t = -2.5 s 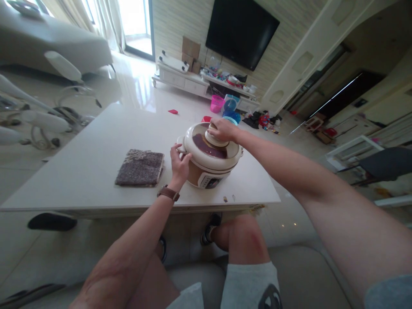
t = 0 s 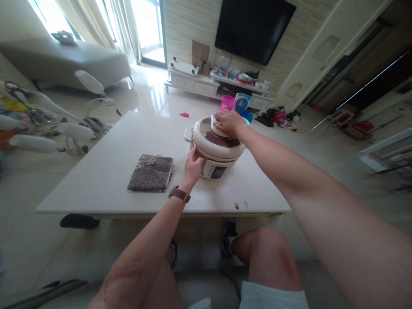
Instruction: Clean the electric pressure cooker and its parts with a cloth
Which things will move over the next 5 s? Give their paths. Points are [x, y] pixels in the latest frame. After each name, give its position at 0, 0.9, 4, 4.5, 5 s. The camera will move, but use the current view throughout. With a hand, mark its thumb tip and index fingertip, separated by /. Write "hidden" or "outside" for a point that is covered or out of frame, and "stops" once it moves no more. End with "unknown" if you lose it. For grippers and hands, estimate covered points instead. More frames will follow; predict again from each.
brown patterned cloth: [151, 173] [151, 173] [219, 141] [219, 141] [206, 128]
left hand: [202, 159]/[199, 144] [187, 159]/[189, 148] [222, 154]/[226, 140] [221, 152]/[222, 139] [206, 140]/[207, 130]
right hand: [214, 124]/[214, 121] [231, 163]/[238, 157] unknown

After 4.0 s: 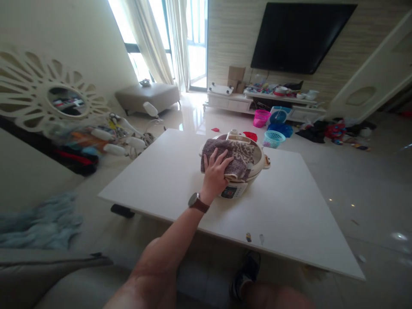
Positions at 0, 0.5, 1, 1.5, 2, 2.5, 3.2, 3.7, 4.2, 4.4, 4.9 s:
brown patterned cloth: [227, 160] [226, 159] [214, 146] [219, 149] [228, 165] [218, 174] [207, 184] [200, 170] [211, 169] [223, 161] [231, 165]
left hand: [231, 173]/[236, 159] [230, 171]/[231, 157] [214, 157]/[217, 147] [214, 160]/[219, 149] [228, 178]/[229, 163] unknown

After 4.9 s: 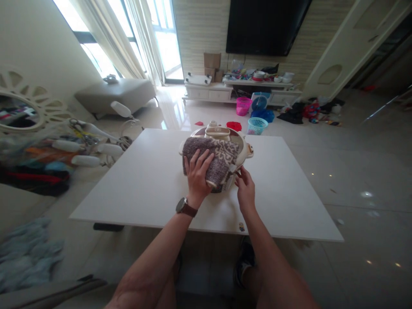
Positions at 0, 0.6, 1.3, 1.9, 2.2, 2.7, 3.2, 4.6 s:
brown patterned cloth: [211, 160] [184, 156] [209, 158] [211, 159] [216, 161] [197, 149] [216, 164] [194, 150]
left hand: [217, 171]/[214, 154] [192, 165]/[185, 157] [214, 170]/[211, 154] [223, 173]/[221, 158] [227, 175]/[224, 159] [202, 161]/[197, 149] [224, 178]/[223, 162] [197, 163]/[192, 149]

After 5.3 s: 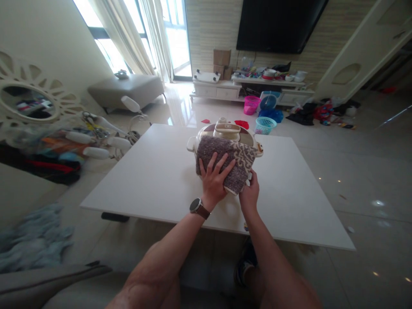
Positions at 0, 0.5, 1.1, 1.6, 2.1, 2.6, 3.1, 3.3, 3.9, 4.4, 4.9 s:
brown patterned cloth: [225, 161] [208, 148] [226, 160] [212, 151] [220, 163] [215, 157] [195, 150] [190, 155] [194, 168] [191, 168] [200, 180]
left hand: [233, 177]/[234, 160] [212, 158]/[209, 146] [235, 174]/[236, 159] [216, 160]/[214, 148] [227, 178]/[226, 163] [221, 169]/[217, 153] [199, 159]/[194, 150] [198, 160]/[192, 152] [203, 172]/[198, 166] [200, 172]/[199, 168] [209, 183]/[204, 177]

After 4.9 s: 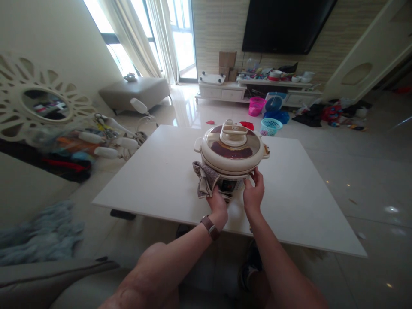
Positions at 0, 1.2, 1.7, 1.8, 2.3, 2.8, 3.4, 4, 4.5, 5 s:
brown patterned cloth: [206, 180] [230, 162] [204, 146] [198, 149] [194, 162] [203, 178] [199, 167] [237, 166] [211, 149] [198, 170]
left hand: [215, 183]/[210, 178] [237, 177]/[238, 160] [206, 156]/[201, 147] [203, 157]/[197, 150] [202, 166]/[201, 162] [212, 181]/[206, 175] [208, 172]/[204, 166] [245, 183]/[244, 167] [214, 161]/[209, 149] [206, 173]/[203, 168]

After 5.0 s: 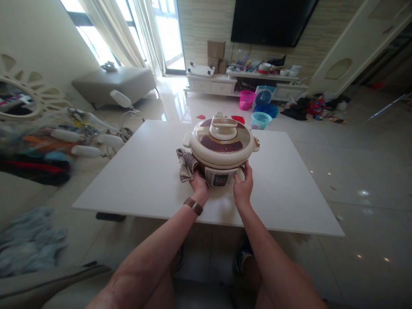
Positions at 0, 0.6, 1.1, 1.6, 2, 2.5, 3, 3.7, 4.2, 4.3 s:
brown patterned cloth: [189, 166] [172, 154] [204, 164] [260, 172] [229, 147] [241, 165] [254, 164] [242, 180] stops
left hand: [197, 168]/[194, 164] [170, 155]/[175, 148] [188, 159]/[194, 155] [203, 162]/[208, 176] [191, 171]/[196, 172] [196, 176]/[194, 172] [198, 160]/[193, 150] [198, 162]/[194, 155] stops
right hand: [235, 174]/[245, 160] [238, 175]/[244, 160] [240, 171]/[229, 171] [270, 177]/[269, 168] [215, 164]/[214, 146] [230, 179]/[238, 164] [247, 164]/[248, 161] [242, 176]/[241, 173] [238, 178]/[239, 176] [238, 179]/[237, 176]

